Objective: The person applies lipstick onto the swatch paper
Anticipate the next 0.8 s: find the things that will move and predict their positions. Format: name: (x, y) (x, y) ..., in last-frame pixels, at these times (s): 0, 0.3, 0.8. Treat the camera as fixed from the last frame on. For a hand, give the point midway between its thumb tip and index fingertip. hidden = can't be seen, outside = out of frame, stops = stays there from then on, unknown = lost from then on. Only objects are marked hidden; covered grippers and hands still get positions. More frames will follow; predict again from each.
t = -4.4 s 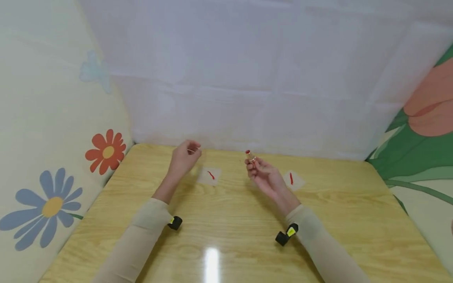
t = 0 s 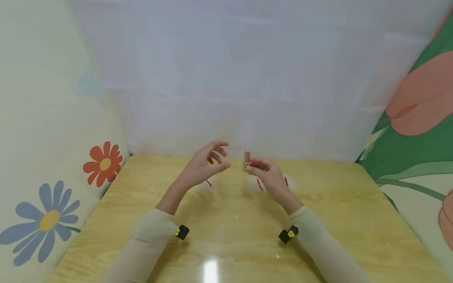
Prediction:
gold tube of red lipstick: (246, 161) (262, 152) (288, 152)
clear lipstick cap: (247, 156) (264, 147) (288, 148)
right hand: (232, 163) (247, 155) (272, 154)

